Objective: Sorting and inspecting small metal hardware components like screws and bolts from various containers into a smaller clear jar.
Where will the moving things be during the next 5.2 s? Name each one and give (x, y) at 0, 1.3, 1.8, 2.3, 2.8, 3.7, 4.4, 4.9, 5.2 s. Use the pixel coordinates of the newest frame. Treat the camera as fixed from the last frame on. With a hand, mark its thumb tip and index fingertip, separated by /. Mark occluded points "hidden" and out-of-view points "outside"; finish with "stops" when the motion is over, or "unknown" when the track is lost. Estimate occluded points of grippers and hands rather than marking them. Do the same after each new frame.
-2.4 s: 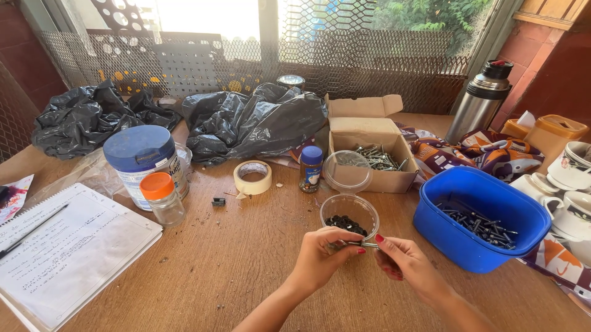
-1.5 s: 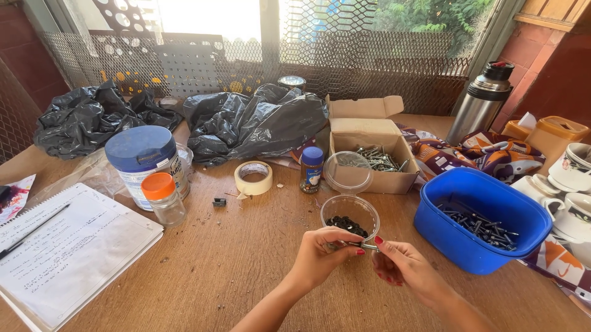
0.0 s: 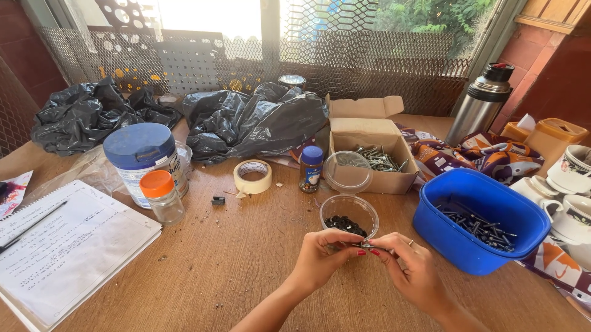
silver bolt: (364, 245) (376, 251) (375, 242) (381, 234) (383, 228) hidden hidden hidden hidden
small dark nut: hidden (363, 249) (360, 240) (343, 225) hidden hidden hidden hidden hidden
left hand: (363, 252)/(362, 242) (369, 257)/(367, 246) (362, 248)/(360, 238) (342, 232)/(342, 222) (339, 235)/(342, 218) (354, 245)/(358, 231) (350, 240)/(353, 230) stops
right hand: (379, 252)/(370, 244) (383, 233)/(379, 278) (373, 249)/(369, 246) (383, 241)/(380, 236) (384, 233)/(381, 230) (403, 153)/(406, 148) (476, 216)/(472, 211) (476, 220)/(472, 215) (463, 185)/(467, 180)

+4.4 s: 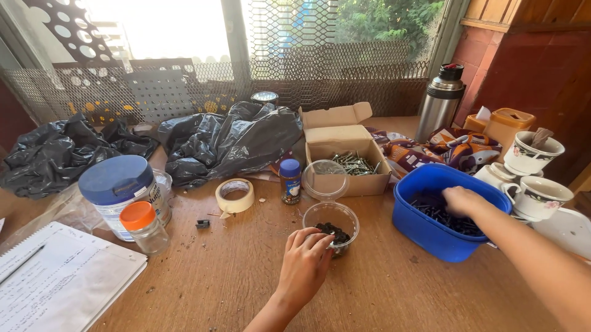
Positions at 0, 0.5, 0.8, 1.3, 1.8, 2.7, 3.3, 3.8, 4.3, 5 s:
silver bolt: hidden hidden (437, 173) (319, 222) (255, 241) (252, 306) (255, 283) hidden hidden (293, 232)
small dark nut: hidden hidden hidden hidden (260, 235) (261, 261) (261, 275) hidden hidden (300, 229)
left hand: (331, 247)/(333, 237) (333, 248)/(336, 236) (331, 247)/(333, 236) (311, 228)/(314, 229) (240, 251)/(247, 261) (241, 316)/(242, 319) (238, 302)/(249, 311) (254, 277)/(257, 286) (238, 291)/(246, 305) (278, 234)/(285, 243)
right hand: (449, 207)/(446, 203) (450, 211)/(446, 207) (432, 180)/(435, 175) (329, 224)/(321, 216) (277, 238)/(262, 226) unknown

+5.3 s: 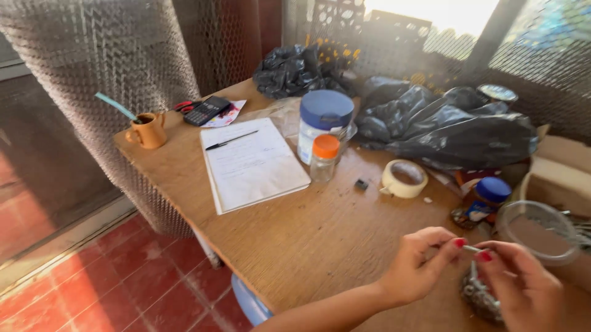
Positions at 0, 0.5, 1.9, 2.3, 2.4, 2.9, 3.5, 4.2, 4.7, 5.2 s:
silver bolt: (472, 249) (484, 230) (488, 259) (480, 252) (483, 250) (484, 259) (484, 253) (487, 258) (481, 254) (480, 256)
small dark nut: (489, 246) (495, 233) hidden hidden (493, 254) (493, 256) (493, 258) (493, 261) (494, 257) (488, 258)
left hand: (461, 245)/(463, 255) (466, 228)/(470, 238) (483, 253)/(475, 269) (473, 248)/(470, 265) (467, 239)/(465, 258) (478, 252)/(470, 267) (469, 240)/(471, 258) (481, 254)/(476, 265) (496, 272)/(500, 248) (490, 267)/(497, 253)
right hand: (486, 255)/(484, 250) (490, 256)/(492, 232) (500, 257)/(502, 276) (485, 259)/(478, 267) (478, 262)/(489, 249) (489, 250)/(483, 280) (482, 262)/(492, 252) (498, 248)/(474, 277) (502, 246)/(495, 271) (495, 249)/(495, 279)

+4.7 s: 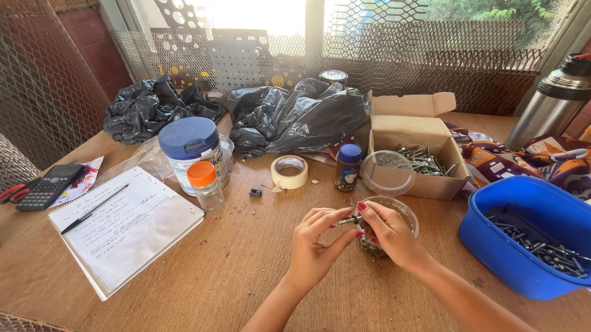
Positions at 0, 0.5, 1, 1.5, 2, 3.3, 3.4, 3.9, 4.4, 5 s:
small dark nut: (356, 219) (352, 222) (349, 219) (346, 221) (350, 221) (343, 217) stops
left hand: (357, 231)/(352, 211) (354, 229)/(353, 216) (350, 227)/(348, 214) (349, 227)/(348, 215) (353, 229)/(351, 216) (346, 224)/(345, 212) (348, 225)/(348, 214) (344, 222)/(343, 210) (344, 221)/(343, 209) (348, 224)/(347, 212)
right hand: (360, 207)/(365, 228) (356, 212)/(366, 235) (359, 222)/(355, 217) (354, 220)/(355, 224) (357, 212)/(368, 236) (353, 209)/(352, 232) (353, 208)/(359, 233) (357, 219)/(353, 214) (360, 209)/(357, 202) (353, 210)/(361, 229)

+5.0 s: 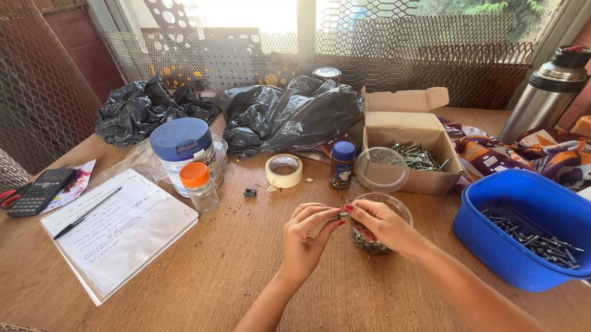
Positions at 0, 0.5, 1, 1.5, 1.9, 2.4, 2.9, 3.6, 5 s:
right hand: (347, 208)/(355, 226) (352, 213)/(348, 213) (349, 207)/(356, 227) (349, 220)/(344, 208) (349, 203)/(368, 228) (349, 211)/(347, 218) (351, 217)/(345, 209) (349, 219)/(347, 218) (349, 214)/(347, 213)

